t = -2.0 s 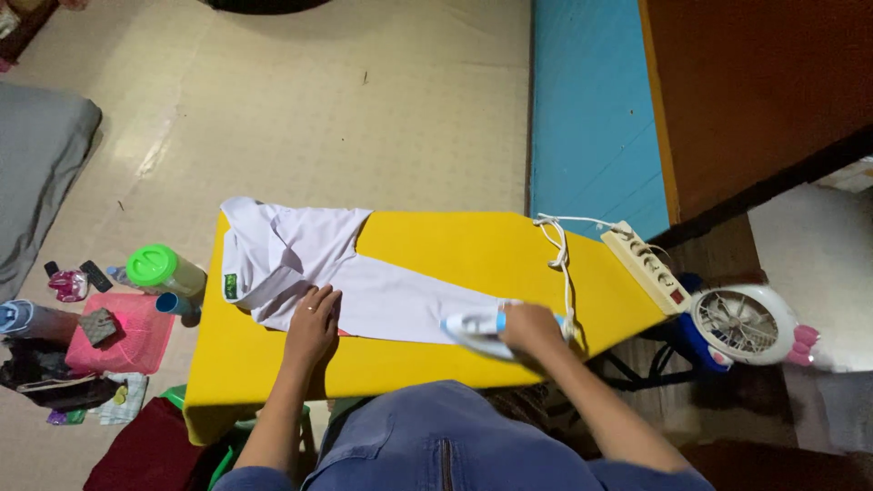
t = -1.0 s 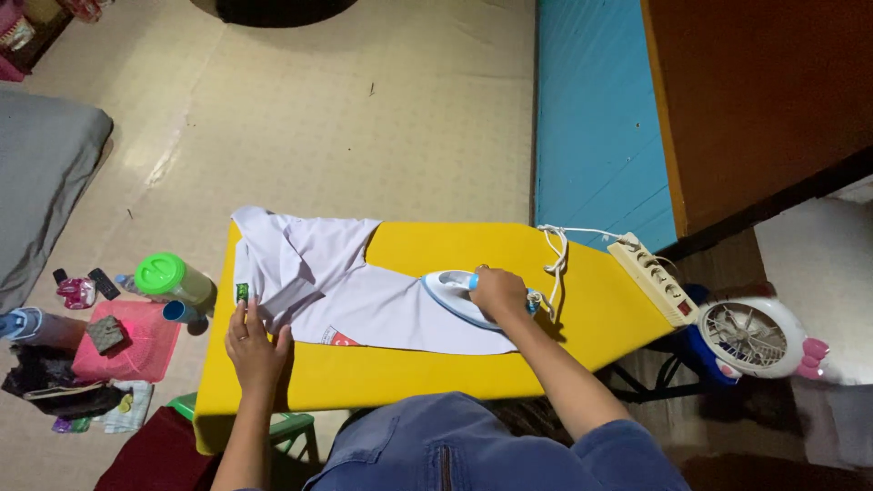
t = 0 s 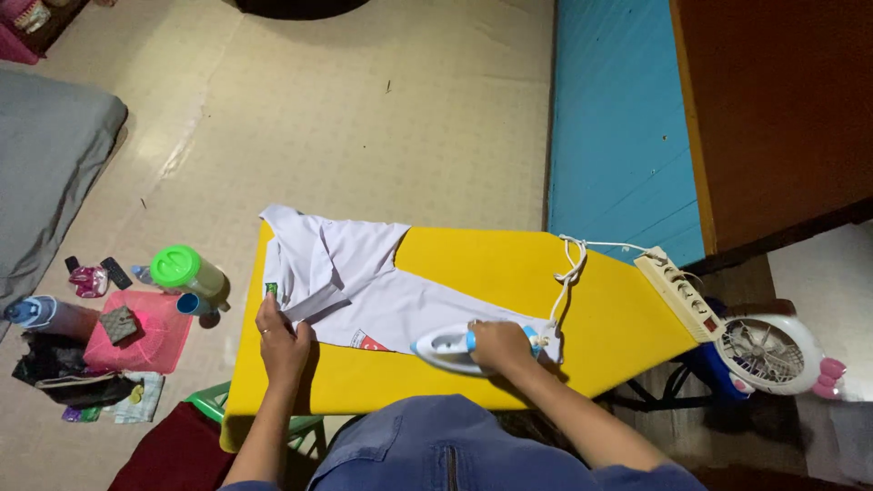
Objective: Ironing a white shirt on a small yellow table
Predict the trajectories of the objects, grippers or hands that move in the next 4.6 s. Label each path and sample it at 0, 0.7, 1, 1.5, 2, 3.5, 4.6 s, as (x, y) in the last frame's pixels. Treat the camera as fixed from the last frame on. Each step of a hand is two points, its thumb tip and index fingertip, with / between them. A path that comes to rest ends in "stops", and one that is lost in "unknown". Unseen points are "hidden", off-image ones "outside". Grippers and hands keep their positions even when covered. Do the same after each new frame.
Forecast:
white and blue iron: (471, 349) (442, 308) (433, 317) (454, 341) (540, 350) (554, 330) (433, 304)
right hand: (479, 345)/(473, 331) (447, 300)/(450, 297) (437, 313)/(438, 305) (462, 338)/(464, 329) (548, 346)/(552, 336) (564, 330)/(569, 314) (436, 299)/(438, 290)

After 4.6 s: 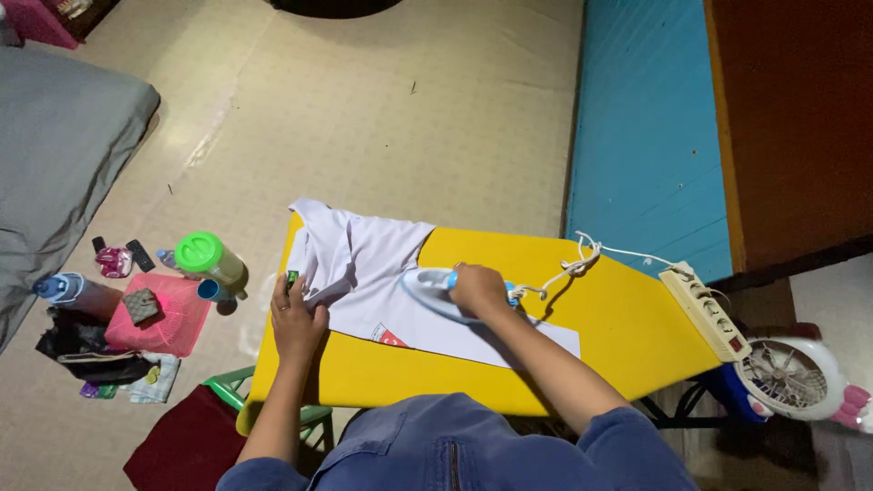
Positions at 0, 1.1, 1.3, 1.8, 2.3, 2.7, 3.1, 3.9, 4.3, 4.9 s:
white long-sleeved shirt: (386, 281) (386, 281) (386, 281) (386, 281) (386, 281) (386, 281) (386, 281) (389, 275) (362, 167) (345, 258)
white and blue iron: (454, 295) (433, 309) (451, 293) (546, 325) (567, 357) (643, 336) (700, 321) (751, 344) stops
left hand: (319, 307)/(300, 280) (313, 314)/(299, 280) (339, 313)/(328, 286) (398, 321)/(394, 290) (397, 321)/(389, 286) (395, 320)/(391, 288) (377, 336)/(383, 317) (327, 321)/(332, 309) (238, 136)/(244, 135) unknown
right hand: (457, 290)/(458, 282) (445, 311)/(446, 297) (457, 292)/(462, 282) (555, 325)/(558, 317) (564, 371)/(563, 357) (632, 331)/(643, 323) (638, 347)/(638, 334) (566, 370)/(562, 353) (632, 142)/(628, 137) (648, 314)/(629, 302)

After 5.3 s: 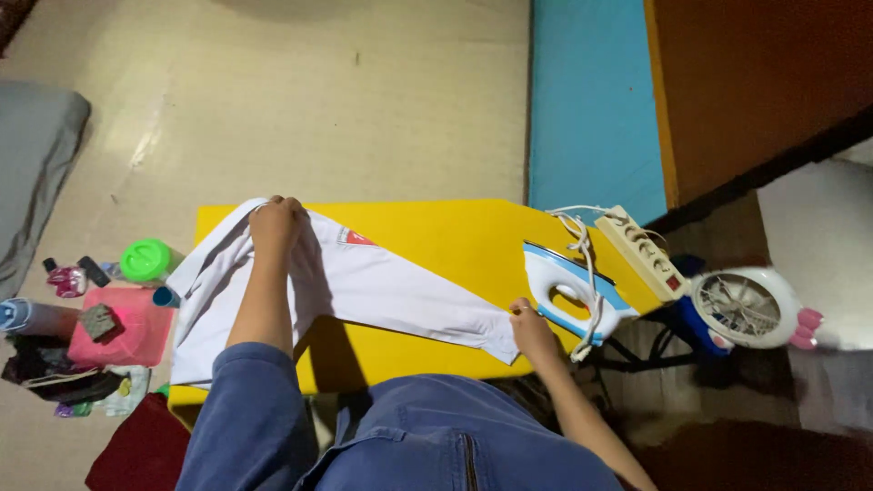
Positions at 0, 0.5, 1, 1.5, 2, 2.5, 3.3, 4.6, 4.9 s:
white long-sleeved shirt: (311, 284) (291, 292) stops
white and blue iron: (574, 292) (574, 292) (561, 279) (504, 294) (380, 323) (369, 312) (295, 290) (252, 218) (253, 196)
left hand: (298, 214)/(300, 210) (388, 282)/(366, 255) (453, 348)/(447, 309) (310, 245)/(304, 224) (290, 248)/(288, 227) (291, 246)/(289, 227) (296, 247)/(295, 227) (296, 246)/(289, 227) (294, 245)/(287, 226)
right hand: (512, 317)/(514, 306) (465, 349)/(474, 312) (542, 323)/(550, 297) (530, 301)/(540, 273) (451, 327)/(446, 315) (452, 314)/(452, 302) (404, 299)/(403, 288) (362, 243)/(366, 236) (348, 224)/(354, 219)

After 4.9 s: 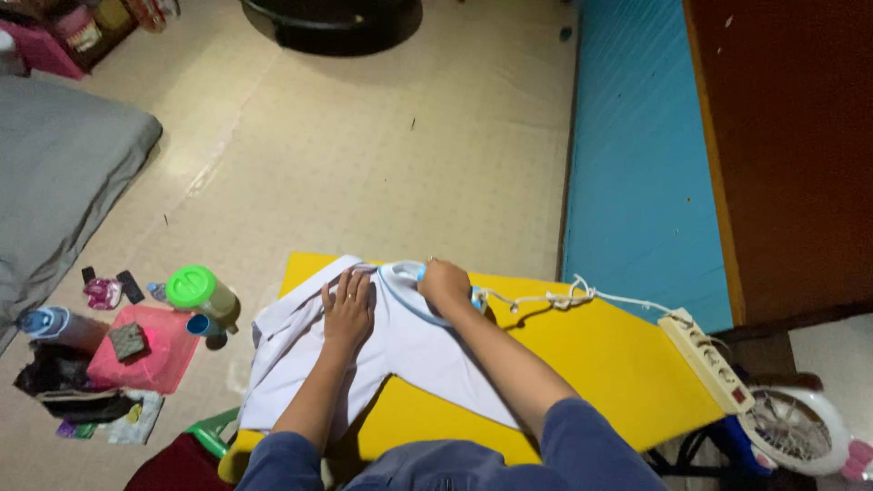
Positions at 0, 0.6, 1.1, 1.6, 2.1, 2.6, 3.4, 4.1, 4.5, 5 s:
white and blue iron: (426, 291) (427, 300) (455, 391) (486, 385) (518, 368) (550, 390) (527, 401) (530, 400) (500, 370) (461, 352)
left hand: (368, 297)/(365, 277) (365, 300)/(365, 277) (367, 298)/(368, 279) (411, 327)/(411, 302) (412, 328)/(413, 303) (406, 328)/(408, 305) (399, 331)/(405, 307) (399, 331)/(402, 307) (401, 330)/(401, 305) (376, 321)/(373, 298)
right hand: (427, 285)/(432, 280) (429, 292)/(434, 285) (463, 387)/(462, 373) (498, 382)/(495, 371) (526, 358)/(526, 352) (550, 381)/(554, 371) (526, 395)/(529, 383) (526, 390)/(526, 378) (497, 364)/(496, 355) (461, 345)/(461, 340)

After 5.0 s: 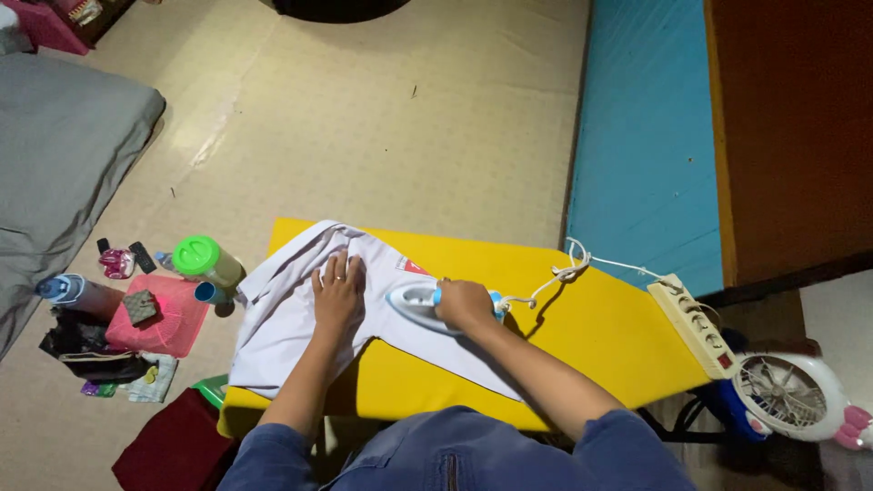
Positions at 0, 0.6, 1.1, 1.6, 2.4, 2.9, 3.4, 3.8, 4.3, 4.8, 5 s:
white long-sleeved shirt: (360, 308) (360, 308) (360, 308) (360, 308) (360, 308) (360, 308) (361, 314) (378, 323) (447, 419) (588, 362) (629, 350)
white and blue iron: (439, 306) (391, 246) (462, 350) (577, 361) (726, 420) (772, 382) (787, 408) outside stops
left hand: (359, 279)/(354, 256) (360, 281)/(357, 259) (354, 277)/(351, 257) (355, 274)/(352, 255) (355, 276)/(352, 257) (326, 266)/(317, 235) (274, 259)/(251, 250) (283, 270)/(272, 272) (371, 292)/(356, 275) (510, 316)/(523, 279) (527, 370)/(534, 330)
right hand: (441, 301)/(443, 296) (412, 247)/(415, 242) (465, 358)/(464, 347) (506, 343)/(510, 331) (587, 368)/(586, 349) (658, 347)/(657, 336) (631, 367)/(636, 351) (609, 396)/(608, 374) (530, 289)/(513, 234) (663, 239)/(637, 243) (742, 258)/(701, 250)

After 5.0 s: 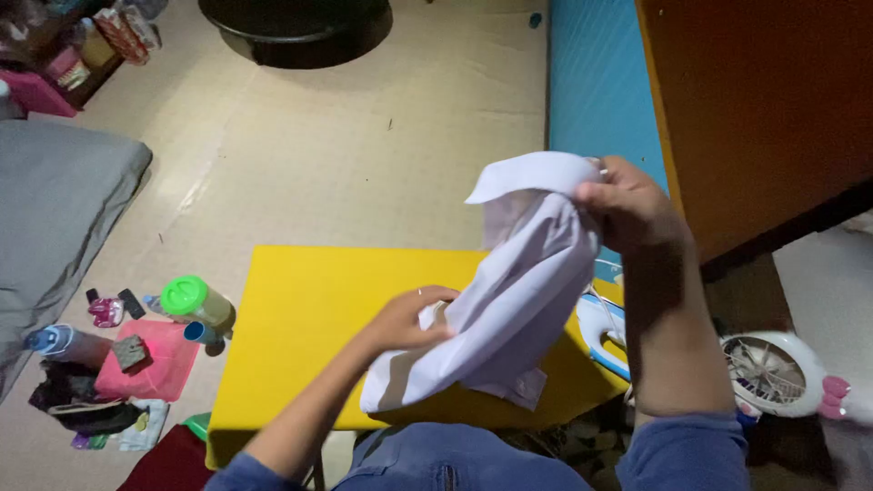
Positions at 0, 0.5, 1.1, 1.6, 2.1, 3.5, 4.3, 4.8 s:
white long-sleeved shirt: (511, 286) (560, 226) (525, 73) (457, 294) (460, 299) (453, 296) stops
white and blue iron: (604, 334) (604, 334) (604, 334) (604, 334) (604, 334) (648, 285) (431, 287) (433, 304)
left hand: (451, 334)/(456, 298) (405, 273)/(409, 264) (207, 127)/(219, 121) (308, 344)/(320, 320) (288, 315)/(278, 300) (502, 339)/(511, 320) (307, 303)/(295, 284) (304, 301)/(297, 288)
right hand: (584, 190)/(560, 192) (652, 82)/(632, 85) (624, 103)/(620, 102) (559, 335)/(562, 328) (522, 338)/(519, 319) (601, 338)/(605, 318) (468, 343)/(476, 315) (512, 349)/(509, 328)

